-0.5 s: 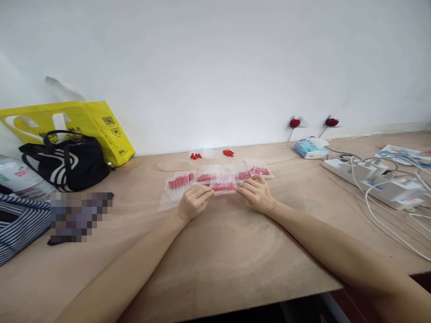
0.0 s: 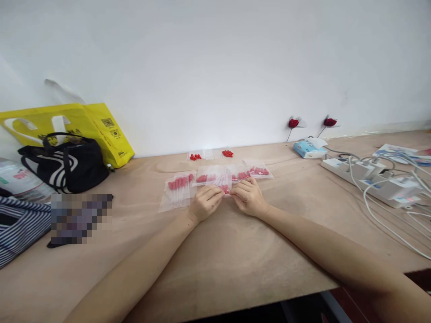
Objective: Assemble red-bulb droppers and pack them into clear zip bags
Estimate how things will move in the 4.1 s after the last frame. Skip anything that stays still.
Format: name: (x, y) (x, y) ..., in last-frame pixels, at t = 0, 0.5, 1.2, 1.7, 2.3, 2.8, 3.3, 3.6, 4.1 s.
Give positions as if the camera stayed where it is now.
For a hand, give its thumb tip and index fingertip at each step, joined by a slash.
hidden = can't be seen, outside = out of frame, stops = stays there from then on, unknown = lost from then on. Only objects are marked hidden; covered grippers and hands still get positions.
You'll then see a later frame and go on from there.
clear zip bag of red-bulb droppers: (224, 183) (225, 183) (224, 183) (224, 184) (236, 174) stops
clear zip bag of red-bulb droppers: (175, 192) (175, 192) (175, 192) (175, 192) (176, 189) (173, 217) (222, 210) (218, 204) (215, 202)
left hand: (223, 196)/(226, 196) (219, 195)/(223, 194) (223, 197)/(227, 196) (216, 195)/(219, 194) (190, 196)/(186, 183) (168, 238)/(176, 219) (206, 208)/(218, 207) (224, 228)/(226, 210) (211, 217)/(212, 217)
right hand: (233, 194)/(231, 196) (235, 190)/(235, 192) (231, 194)/(228, 194) (235, 192)/(232, 194) (249, 178)/(246, 179) (246, 188)/(240, 187) (238, 212)/(229, 207) (232, 209)/(229, 207) (233, 206)/(232, 207)

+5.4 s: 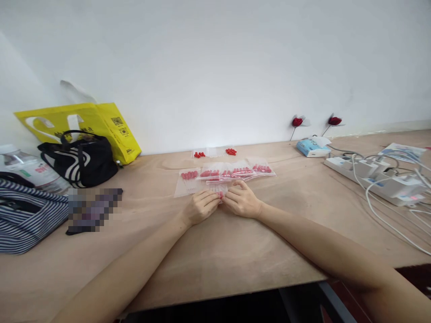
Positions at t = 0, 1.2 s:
left hand: (219, 203)/(223, 203) (207, 198)/(203, 192)
right hand: (225, 199)/(228, 203) (227, 208)/(226, 212)

